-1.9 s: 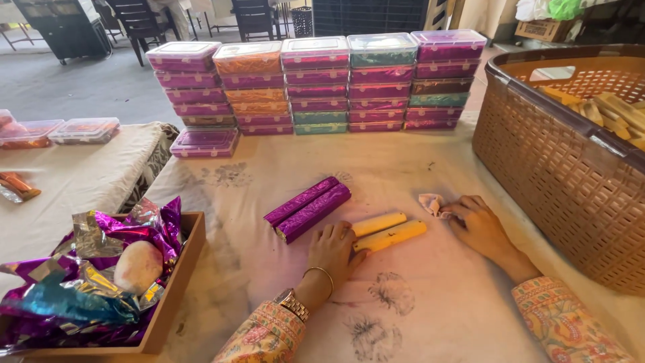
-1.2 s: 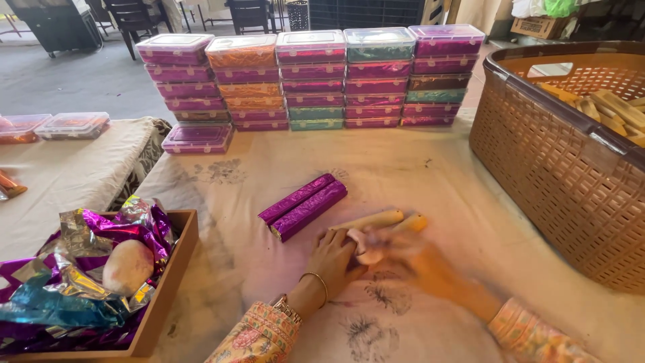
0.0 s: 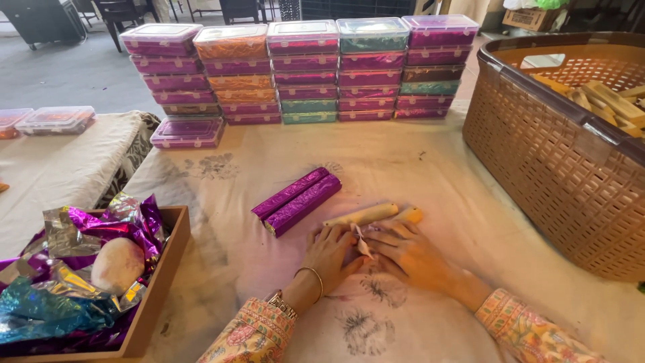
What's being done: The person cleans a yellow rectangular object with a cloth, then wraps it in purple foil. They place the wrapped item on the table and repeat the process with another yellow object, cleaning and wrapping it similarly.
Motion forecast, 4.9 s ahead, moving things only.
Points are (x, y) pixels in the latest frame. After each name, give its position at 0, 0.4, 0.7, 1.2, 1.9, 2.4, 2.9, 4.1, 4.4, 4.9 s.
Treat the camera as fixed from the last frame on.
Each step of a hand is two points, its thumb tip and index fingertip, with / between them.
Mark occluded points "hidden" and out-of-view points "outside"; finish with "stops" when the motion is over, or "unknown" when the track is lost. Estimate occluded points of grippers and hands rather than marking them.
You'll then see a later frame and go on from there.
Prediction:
small pale pink cloth: (362, 243) (394, 217) (368, 235) (363, 235) (380, 223) (363, 236) (364, 239) (365, 244) (406, 206) (387, 216)
yellow slotted wooden block: (393, 227) (387, 235) (392, 230) (393, 227) (382, 238) (393, 228) (394, 227) (393, 225) (388, 233) (384, 235)
right hand: (381, 257)/(369, 237) (404, 239)/(384, 225) (383, 255)/(373, 240) (384, 260)/(365, 243) (388, 253)/(374, 234) (382, 255)/(368, 240) (384, 252)/(371, 240) (380, 263)/(374, 249) (419, 228)/(405, 214) (399, 242)/(382, 231)

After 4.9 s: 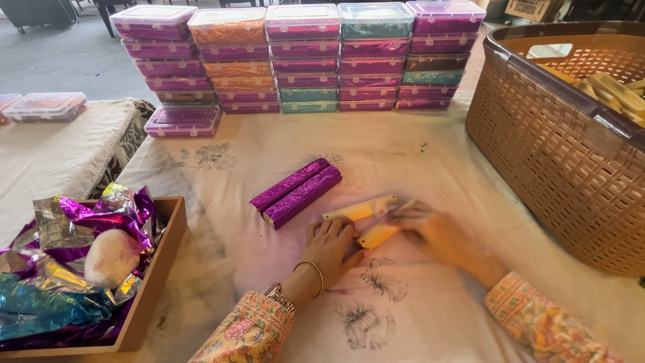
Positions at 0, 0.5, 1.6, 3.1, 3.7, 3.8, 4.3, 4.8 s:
small pale pink cloth: (389, 210) (391, 198) (409, 207) (371, 233) (372, 234) (391, 213) (372, 231) (374, 235)
yellow slotted wooden block: (386, 229) (383, 231) (387, 227) (393, 220) (394, 220) (383, 232) (393, 221) (395, 219)
right hand: (401, 236)/(384, 224) (395, 219)/(395, 201) (418, 220)/(409, 206) (383, 249)/(369, 230) (383, 249)/(370, 234) (398, 238)/(385, 228) (382, 248)/(369, 233) (383, 249)/(373, 236)

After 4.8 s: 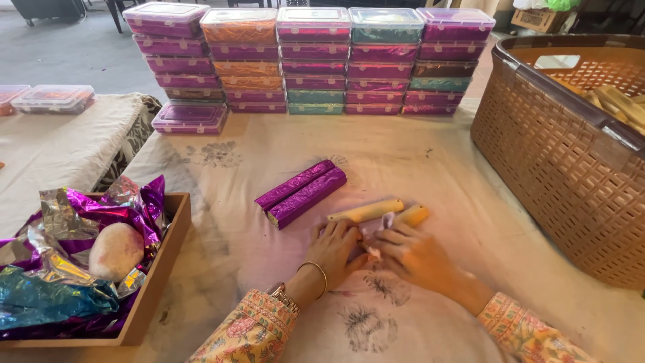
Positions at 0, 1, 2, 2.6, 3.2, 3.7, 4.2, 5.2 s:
small pale pink cloth: (378, 239) (405, 216) (409, 211) (378, 231) (377, 232) (376, 232) (419, 203) (407, 213)
yellow slotted wooden block: (399, 224) (388, 236) (390, 233) (398, 224) (395, 222) (395, 219) (391, 225) (389, 237)
left hand: (366, 260)/(358, 239) (368, 259)/(359, 240) (366, 258)/(359, 239) (359, 253)/(358, 235) (360, 253)/(357, 234) (360, 253)/(357, 233) (356, 245)/(363, 233) (373, 262)/(368, 226)
right hand: (387, 253)/(378, 241) (408, 235)/(398, 222) (410, 232)/(398, 219) (388, 246)/(376, 231) (388, 246)/(375, 230) (387, 248)/(375, 233) (425, 219)/(415, 201) (412, 233)/(404, 221)

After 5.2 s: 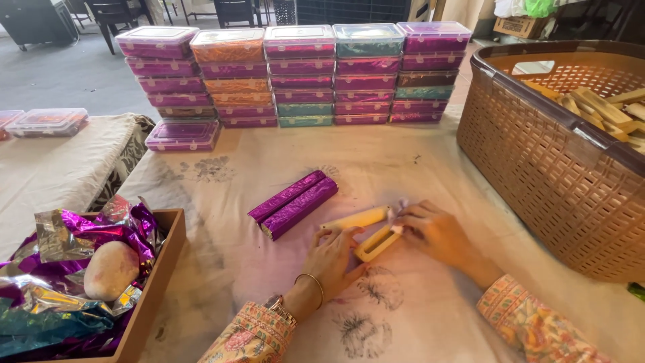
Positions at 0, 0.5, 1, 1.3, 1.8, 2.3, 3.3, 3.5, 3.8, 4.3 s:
small pale pink cloth: (397, 217) (367, 241) (370, 240) (398, 214) (401, 215) (371, 239) (381, 226) (366, 243) (400, 217) (388, 219)
left hand: (366, 266)/(360, 231) (363, 267)/(357, 229) (363, 266)/(358, 232) (363, 264)/(358, 235) (362, 266)/(358, 242) (361, 264)/(351, 240) (360, 264)/(352, 240) (361, 264)/(352, 237) stops
right hand: (403, 236)/(395, 225) (378, 264)/(371, 247) (385, 256)/(375, 246) (404, 235)/(397, 228) (403, 238)/(398, 229) (386, 252)/(371, 240) (394, 243)/(382, 230) (382, 256)/(365, 244) (405, 233)/(394, 220) (400, 240)/(385, 230)

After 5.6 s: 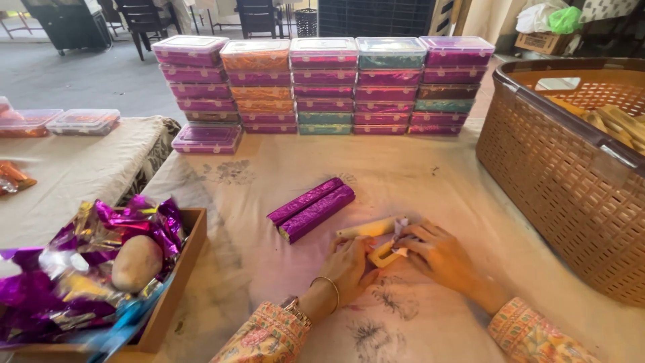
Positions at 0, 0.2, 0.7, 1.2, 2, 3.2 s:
small pale pink cloth: (400, 236) (401, 236) (402, 233) (405, 234) (222, 241) hidden
teal foil sheet: (126, 323) (126, 323) (167, 241) (146, 226) (153, 226) (163, 222)
smooth oval stone: (137, 262) (137, 262) hidden hidden hidden (99, 224)
left hand: (377, 273)/(371, 243) (378, 272)/(373, 240) (153, 242)/(87, 210) (160, 249)/(132, 223) (111, 217)/(151, 198) (139, 230)/(70, 219)
right hand: (408, 257)/(398, 247) (408, 256)/(401, 245) (408, 250)/(400, 241) (416, 244)/(408, 232) (195, 250)/(181, 232) (171, 245)/(166, 236)

